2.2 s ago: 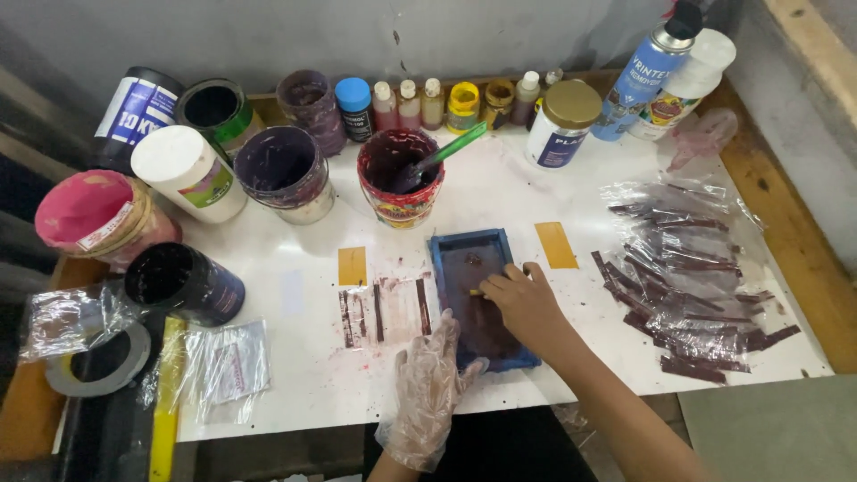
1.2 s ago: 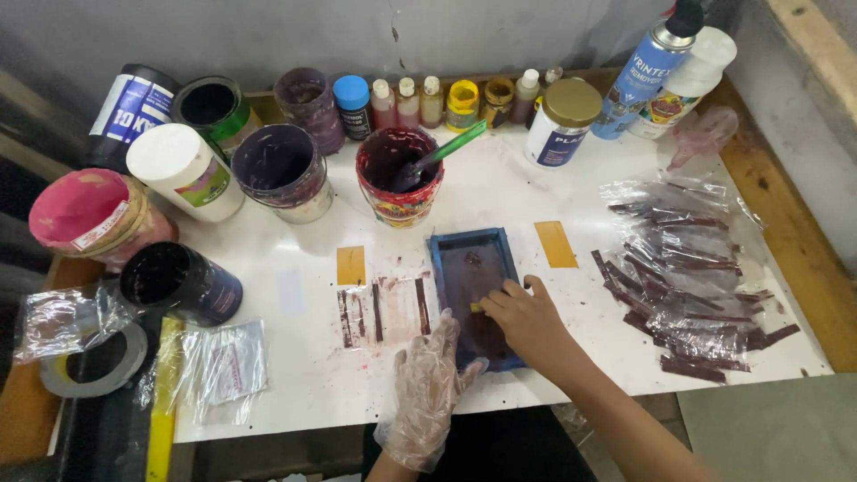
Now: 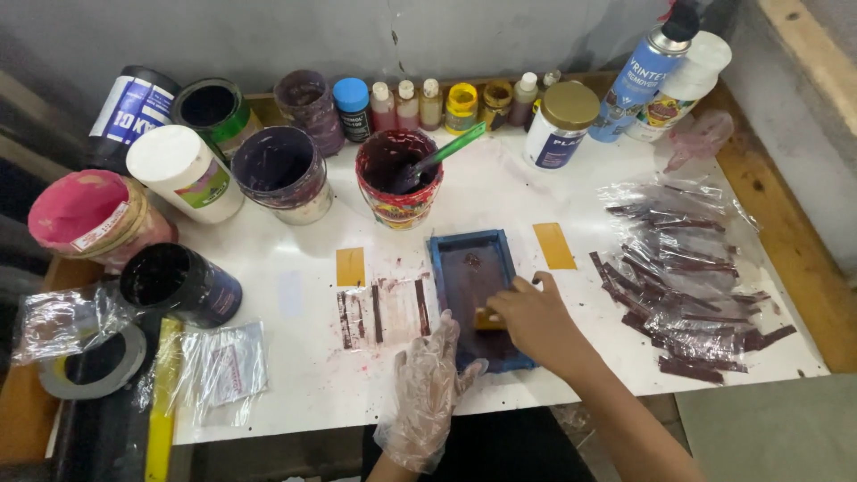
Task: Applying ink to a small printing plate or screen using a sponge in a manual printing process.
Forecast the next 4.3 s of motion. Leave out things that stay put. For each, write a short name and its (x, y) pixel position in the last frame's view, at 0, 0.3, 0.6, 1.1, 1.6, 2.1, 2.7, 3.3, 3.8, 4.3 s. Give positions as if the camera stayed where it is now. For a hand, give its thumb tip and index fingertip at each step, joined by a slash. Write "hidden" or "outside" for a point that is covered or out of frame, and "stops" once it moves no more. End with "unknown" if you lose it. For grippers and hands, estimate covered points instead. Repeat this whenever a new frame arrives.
small yellow squeegee sponge: (489, 320) (482, 260) (484, 278) (484, 313) (480, 289) (483, 298) (488, 331) (481, 308) (479, 287) (495, 329)
right hand: (516, 315)/(493, 310) (502, 263)/(489, 255) (500, 276)/(487, 269) (517, 311)/(490, 306) (512, 294)/(485, 289) (508, 294)/(487, 285) (522, 335)/(493, 325) (509, 310)/(484, 308) (498, 293)/(484, 286) (520, 339)/(502, 327)

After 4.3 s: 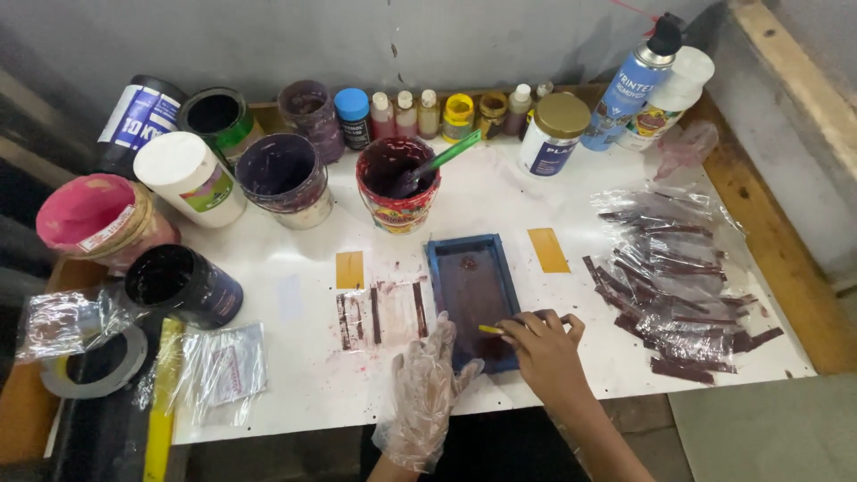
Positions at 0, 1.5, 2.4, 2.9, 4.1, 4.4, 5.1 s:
blue-framed printing screen: (474, 303) (474, 303) (561, 288) (408, 348) (329, 354) (340, 351) (350, 348)
small yellow squeegee sponge: (493, 329) (497, 356) (571, 357) (437, 419) (357, 428) (366, 421) (373, 422)
clear plastic sheet with dark printed stripes: (400, 313) (400, 313) (400, 313) (400, 313) (445, 311) (532, 300) (680, 217)
left hand: (478, 361)/(447, 319) (465, 409)/(436, 364) (441, 386)/(416, 339) (390, 402)/(362, 378) (308, 418)/(285, 389) (316, 412)/(296, 382) (323, 408)/(305, 382)
right hand: (517, 339)/(499, 327) (512, 357)/(518, 329) (597, 328)/(607, 312) (454, 377)/(458, 354) (514, 313)/(515, 303) (627, 299)/(630, 291) (749, 211)/(743, 213)

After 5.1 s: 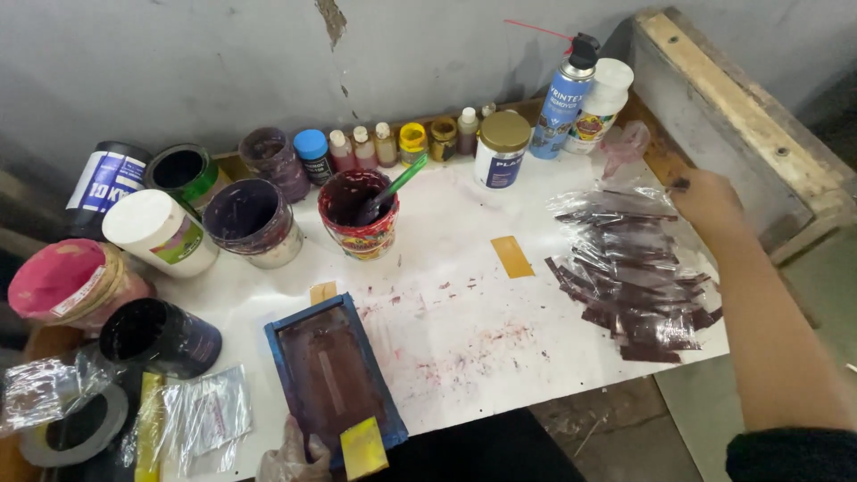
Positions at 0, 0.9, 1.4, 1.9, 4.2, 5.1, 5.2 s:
blue-framed printing screen: (333, 378) (329, 331) (329, 328) (313, 332) stops
small yellow squeegee sponge: (363, 449) (348, 380) (349, 375) (332, 379) stops
blank clear plastic sheet: hidden hidden hidden hidden (501, 391) (486, 416) (489, 416)
left hand: (312, 441)/(291, 417) (303, 401)/(303, 368) (299, 408)/(309, 364) (184, 441)/(169, 440) (427, 426)/(445, 382) (435, 420)/(468, 374) (448, 421)/(463, 376)
right hand: (681, 197)/(678, 200) (543, 329)/(559, 310) (538, 325)/(550, 303) (527, 332)/(533, 306) (488, 384)/(502, 335) (488, 396)/(475, 378) (499, 391)/(482, 382)

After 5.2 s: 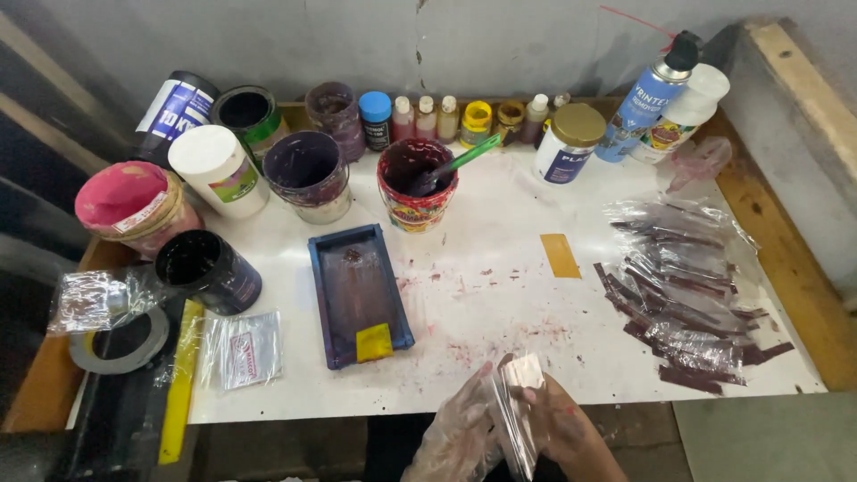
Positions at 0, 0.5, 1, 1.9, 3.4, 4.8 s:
blank clear plastic sheet: (516, 408) (522, 424) (511, 407) (491, 430) (499, 299) (484, 294)
left hand: (481, 404)/(496, 364) (469, 427)/(441, 351) (480, 413)/(475, 358) (452, 372)/(494, 346) (427, 321)/(449, 289) (318, 395)/(311, 369)
right hand: (527, 386)/(508, 374) (526, 406)/(517, 388) (534, 382)/(526, 378) (476, 417)/(459, 371) (568, 325)/(557, 299) (434, 334)/(425, 320)

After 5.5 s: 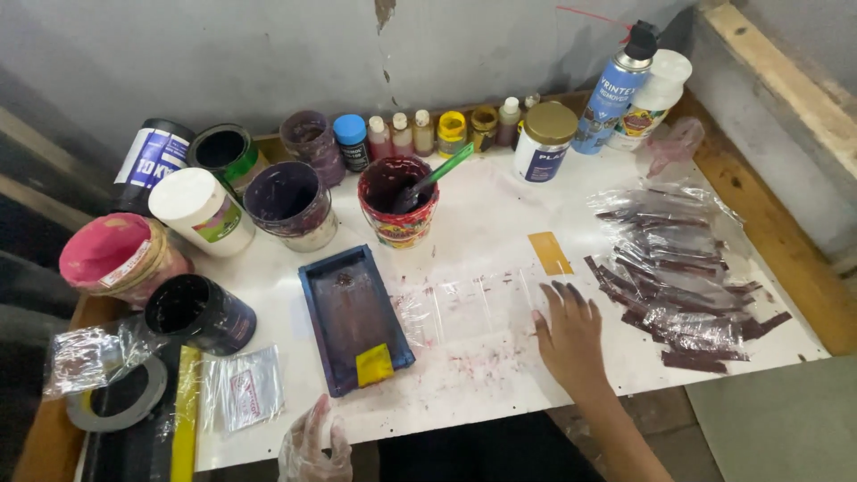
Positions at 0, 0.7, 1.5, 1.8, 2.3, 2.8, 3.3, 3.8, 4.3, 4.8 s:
blue-framed printing screen: (354, 319) (355, 319) (418, 321) (390, 318) (323, 358) (357, 339) (364, 339) (405, 318) stops
small yellow squeegee sponge: (374, 364) (373, 370) (436, 380) (408, 382) (351, 425) (383, 406) (389, 405) (425, 377) stops
blank clear plastic sheet: (479, 305) (489, 301) (489, 301) (489, 301) (477, 302) (474, 299) (471, 294) stops
left hand: (336, 421)/(322, 395) (338, 363)/(320, 359) (399, 433)/(398, 404) (368, 371)/(352, 356) (307, 415)/(282, 411) (339, 393)/(320, 382) (345, 392)/(325, 379) (387, 364)/(370, 353) (388, 358)/(371, 348) (389, 358)/(369, 345)
right hand: (536, 316)/(539, 287) (564, 319)/(575, 295) (560, 316)/(569, 289) (505, 348)/(501, 319) (405, 378)/(402, 343) (421, 370)/(416, 344) (428, 370)/(417, 341) (443, 348)/(448, 317) stops

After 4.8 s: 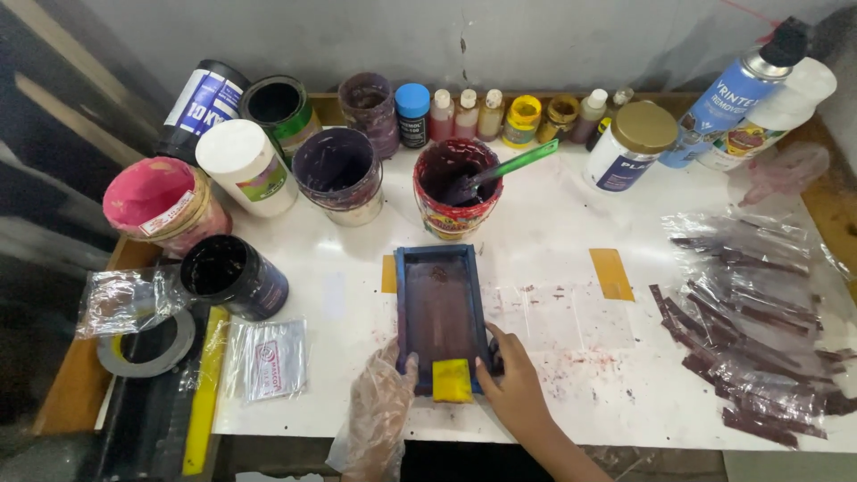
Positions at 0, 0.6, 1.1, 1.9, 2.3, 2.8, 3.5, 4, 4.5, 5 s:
small yellow squeegee sponge: (451, 380) (451, 380) (451, 381) (449, 371) (449, 279) (447, 277) (445, 283) stops
left hand: (415, 356)/(395, 337) (414, 350)/(398, 319) (408, 354)/(401, 321) (406, 356)/(401, 319) stops
right hand: (477, 360)/(485, 324) (473, 366)/(485, 328) (451, 410)/(451, 371) (459, 388)/(452, 369) (464, 290)/(455, 274) (460, 282)/(453, 269) (459, 291)/(445, 275) (450, 293)/(439, 283) (458, 289)/(448, 275) (450, 292)/(445, 282)

